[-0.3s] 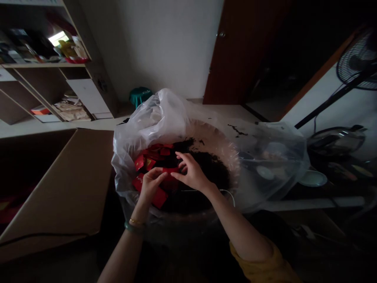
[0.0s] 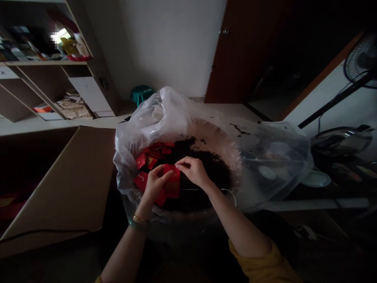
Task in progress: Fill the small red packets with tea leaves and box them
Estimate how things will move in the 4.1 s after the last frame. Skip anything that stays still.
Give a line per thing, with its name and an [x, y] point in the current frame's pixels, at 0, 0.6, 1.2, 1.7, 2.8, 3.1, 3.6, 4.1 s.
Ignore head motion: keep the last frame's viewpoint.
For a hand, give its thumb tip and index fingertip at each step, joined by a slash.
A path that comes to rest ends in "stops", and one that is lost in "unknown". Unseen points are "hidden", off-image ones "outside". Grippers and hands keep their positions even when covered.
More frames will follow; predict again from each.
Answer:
small red tea packet: [172, 181] [171, 181] [166, 178] [165, 178] [175, 189] stops
black handheld heat sealer with white cord: [192, 190] [192, 190] [192, 183] [194, 183] [185, 176] stops
left hand: [173, 171]/[170, 168] [180, 178]/[177, 175] [174, 175]/[170, 172] [174, 175]/[169, 173] [186, 187]/[182, 186] [186, 187]/[182, 185] stops
right hand: [176, 165]/[174, 166] [172, 167]/[173, 169] [196, 190]/[192, 176] [199, 192]/[192, 174] [183, 183]/[181, 169] [183, 180]/[181, 170] stops

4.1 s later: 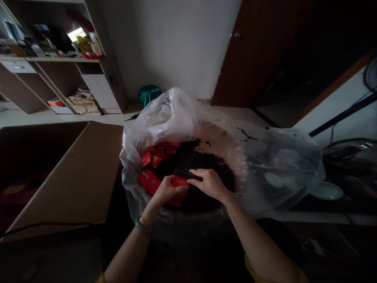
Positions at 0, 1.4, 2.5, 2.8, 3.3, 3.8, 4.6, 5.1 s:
small red tea packet: [179, 189] [173, 182] hidden hidden hidden hidden hidden hidden
black handheld heat sealer with white cord: [191, 176] [197, 183] stops
small red tea packet: hidden hidden hidden hidden [169, 172] [170, 180] [167, 181] [168, 182]
left hand: [189, 186]/[186, 183] [166, 163]/[166, 168] [167, 184]/[169, 178] [166, 188]/[168, 181] [168, 174]/[166, 182] [172, 176]/[171, 182] [167, 179]/[166, 186] [168, 181]/[165, 188]
right hand: [188, 180]/[185, 171] [188, 166]/[183, 169] [164, 203]/[162, 196] [165, 198]/[165, 196] [176, 170]/[172, 159] [178, 171]/[174, 162] [175, 174]/[168, 168] [176, 174]/[172, 168]

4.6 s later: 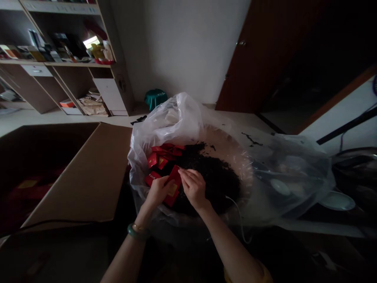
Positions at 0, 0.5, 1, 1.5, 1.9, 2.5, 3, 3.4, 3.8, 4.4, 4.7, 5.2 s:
black handheld heat sealer with white cord: [206, 184] [206, 184] [206, 184] [206, 184] [206, 184] [206, 184] [206, 184] [206, 184] [206, 184] [206, 184] [206, 184] [217, 173]
small red tea packet: [174, 182] [175, 183] [180, 180] [181, 177] [188, 174] [191, 190] [192, 196] [189, 202] [189, 198] [188, 197] [178, 188] [172, 185]
small red tea packet: [169, 200] [170, 200] [171, 197] [170, 196] [171, 194] [168, 178] stops
left hand: [174, 181]/[172, 187] [174, 182]/[172, 189] [176, 186]/[172, 191] [170, 186]/[168, 186] [163, 171]/[163, 163] [179, 184]/[181, 183] [185, 189]/[187, 182] [182, 189]/[184, 179] [178, 190]/[181, 184] [180, 202]/[188, 187] [176, 193]/[178, 180] [173, 190]/[170, 175]
right hand: [183, 175]/[176, 169] [183, 176]/[179, 169] [183, 173]/[184, 178] [197, 166]/[196, 174] [204, 165]/[201, 174] [194, 188]/[194, 185] [191, 199]/[188, 190] [197, 197]/[187, 197] [199, 192]/[189, 194] [197, 187]/[185, 194] [206, 185]/[196, 192] [198, 208]/[194, 178]

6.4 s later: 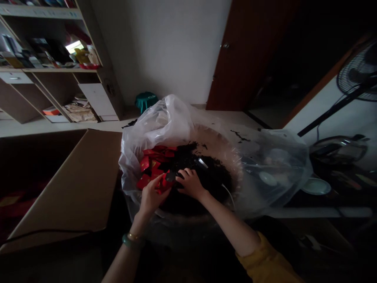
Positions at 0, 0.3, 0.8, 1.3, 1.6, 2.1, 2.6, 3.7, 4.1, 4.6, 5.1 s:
small red tea packet: [166, 182] [166, 180] [173, 179] [176, 175] [175, 176] [176, 177] [181, 179] [182, 179] [180, 177] [182, 179] [183, 186]
left hand: [168, 188]/[164, 175] [168, 186]/[163, 173] [174, 184]/[170, 172] [179, 182]/[175, 169] [178, 181]/[173, 169] [179, 181]/[173, 169] [181, 184]/[177, 171] [181, 187]/[175, 175] [180, 185]/[173, 173] [186, 191]/[177, 173] [190, 197]/[189, 187]
right hand: [179, 188]/[176, 178] [181, 184]/[178, 176] [195, 153]/[194, 151] [196, 150]/[185, 153] [187, 170]/[179, 160] [184, 172]/[177, 162] [183, 175]/[183, 179] [190, 168]/[185, 168] [181, 176]/[185, 176] [186, 170]/[192, 181] [186, 190]/[188, 187]

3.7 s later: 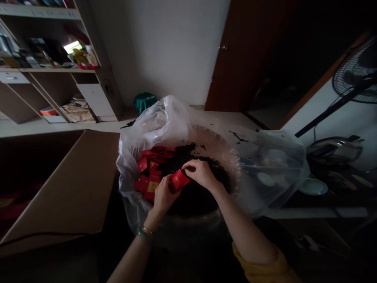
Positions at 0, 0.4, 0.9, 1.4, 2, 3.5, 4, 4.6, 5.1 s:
black handheld heat sealer with white cord: [205, 168] [205, 168] [205, 168] [205, 168] [205, 168] [205, 167] [189, 180] stops
small red tea packet: [179, 180] [177, 178] [180, 180] [180, 187] [177, 182] [179, 189] [179, 196] stops
left hand: [178, 188]/[172, 175] [178, 185]/[170, 173] [183, 192]/[175, 173] [187, 198]/[187, 188] [185, 190]/[180, 181] [187, 186]/[184, 183] [189, 190]/[184, 192] [190, 193]/[184, 193] [184, 180]/[183, 178]
right hand: [188, 169]/[182, 169] [179, 177]/[183, 176] [183, 170]/[189, 181] [183, 191]/[186, 188] [183, 180]/[182, 171] [200, 168]/[202, 164] [180, 184]/[182, 177] stops

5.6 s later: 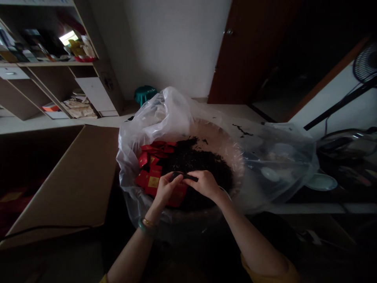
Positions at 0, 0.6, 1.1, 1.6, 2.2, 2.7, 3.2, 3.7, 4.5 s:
black handheld heat sealer with white cord: [188, 177] [201, 168] stops
small red tea packet: [177, 193] [175, 190] [177, 189] [140, 153] [143, 155] stops
small red tea packet: [154, 181] [154, 181] [154, 181] [154, 181] [170, 177] [176, 185] [179, 182] [183, 177] [182, 183]
left hand: [184, 176]/[182, 177] [178, 172]/[178, 176] [173, 170]/[174, 172] [154, 168]/[146, 159] [170, 176]/[170, 171] [176, 176]/[175, 173] [178, 178]/[177, 175] [173, 175]/[176, 170] [171, 176]/[179, 174]
right hand: [183, 180]/[183, 177] [194, 170]/[201, 166] [181, 169]/[181, 173] [180, 174]/[178, 173] [178, 173]/[176, 160] [183, 174]/[178, 167] [186, 173]/[188, 175] [186, 177]/[184, 175] [190, 177]/[181, 183]

